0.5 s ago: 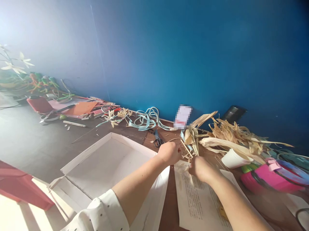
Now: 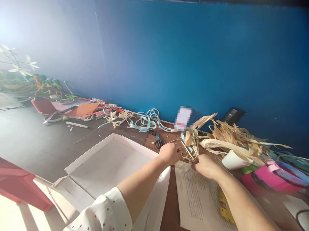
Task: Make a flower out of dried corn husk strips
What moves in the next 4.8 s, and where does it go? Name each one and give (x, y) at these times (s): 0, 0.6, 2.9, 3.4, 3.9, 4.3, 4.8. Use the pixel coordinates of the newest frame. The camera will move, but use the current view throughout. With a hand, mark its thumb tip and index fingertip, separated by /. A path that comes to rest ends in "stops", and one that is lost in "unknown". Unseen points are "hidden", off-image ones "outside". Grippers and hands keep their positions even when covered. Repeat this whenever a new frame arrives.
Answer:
thin corn husk strip: hidden hidden (190, 159) (185, 146) (198, 150) (199, 151) (197, 149)
left hand: (179, 152)/(178, 155) (179, 153)/(178, 156) (186, 161)/(184, 162) (166, 134)/(166, 136) (132, 128)/(128, 128) (134, 127)/(129, 127) (173, 136)/(172, 136)
right hand: (195, 166)/(196, 168) (204, 164)/(207, 169) (195, 161)/(194, 163) (182, 154)/(183, 152) (200, 151)/(200, 150) (204, 152)/(203, 151) (199, 151)/(199, 151)

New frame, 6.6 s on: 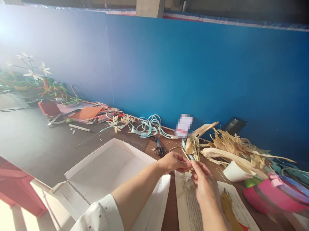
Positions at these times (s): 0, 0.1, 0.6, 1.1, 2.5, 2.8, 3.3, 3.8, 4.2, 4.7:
thin corn husk strip: (187, 157) (187, 157) (187, 157) (188, 157) (188, 159) (189, 161) (188, 160) (187, 158) (186, 155) (195, 154)
left hand: (194, 166)/(191, 166) (194, 166)/(191, 166) (194, 166)/(191, 167) (193, 163)/(193, 165) (193, 159)/(188, 162) (192, 159)/(188, 162) (193, 159)/(188, 162) (185, 158)/(185, 158) (187, 160)/(187, 160) (176, 144)/(177, 144)

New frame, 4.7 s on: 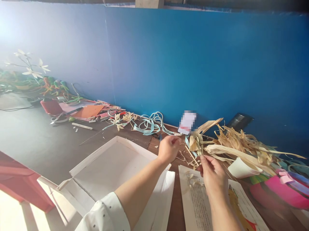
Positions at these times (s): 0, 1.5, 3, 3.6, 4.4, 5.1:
thin corn husk strip: (199, 151) (194, 156) (194, 160) stops
left hand: (180, 141)/(181, 141) (192, 157)/(192, 156) (196, 159)/(197, 160) (198, 161)/(196, 162) (197, 161)/(197, 162) (197, 159)/(196, 159)

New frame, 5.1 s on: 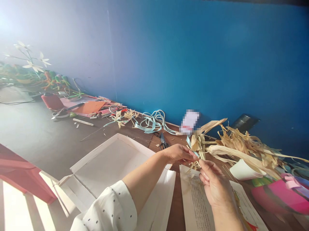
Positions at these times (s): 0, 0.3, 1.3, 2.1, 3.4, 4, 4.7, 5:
thin corn husk strip: (196, 161) (196, 161) (199, 164) stops
left hand: (200, 160)/(198, 159) (200, 161)/(198, 160) (198, 168)/(201, 165) stops
right hand: (200, 161)/(202, 163) (200, 161)/(201, 162) (206, 159)/(202, 160) (209, 159)/(206, 161) (210, 159)/(210, 163) (214, 159)/(208, 159) (204, 160)/(205, 158) (206, 160)/(205, 157)

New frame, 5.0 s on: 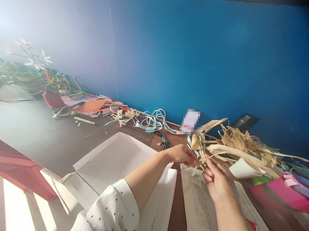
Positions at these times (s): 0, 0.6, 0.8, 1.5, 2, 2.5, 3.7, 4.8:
thin corn husk strip: (201, 162) (198, 161) (198, 161) (194, 156) (193, 155) (193, 155) (194, 159) (196, 163)
left hand: (199, 165)/(200, 163) (199, 162)/(200, 160) (200, 163)/(201, 161) (196, 141)/(195, 150) (199, 159)/(192, 160) (188, 158)/(189, 156) (190, 158)/(190, 157) (196, 160)/(199, 160)
right hand: (207, 159)/(206, 156) (202, 159)/(201, 158) (202, 159)/(202, 159) (195, 162)/(195, 162) (195, 162)/(195, 161) (195, 162)/(195, 162) (196, 161)/(196, 159) (199, 158)/(199, 160)

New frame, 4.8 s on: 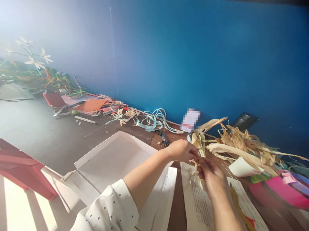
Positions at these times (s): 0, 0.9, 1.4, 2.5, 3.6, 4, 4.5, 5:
left hand: (196, 158)/(199, 158) (201, 166)/(199, 163) (201, 162)/(196, 163) (200, 163)/(196, 163) (202, 145)/(195, 150) (198, 150)/(195, 152) (195, 157)/(195, 154) (200, 157)/(198, 155)
right hand: (199, 157)/(199, 159) (202, 158)/(203, 157) (206, 156)/(204, 156) (203, 157)/(205, 158) (200, 158)/(200, 158) (202, 159)/(202, 158) stops

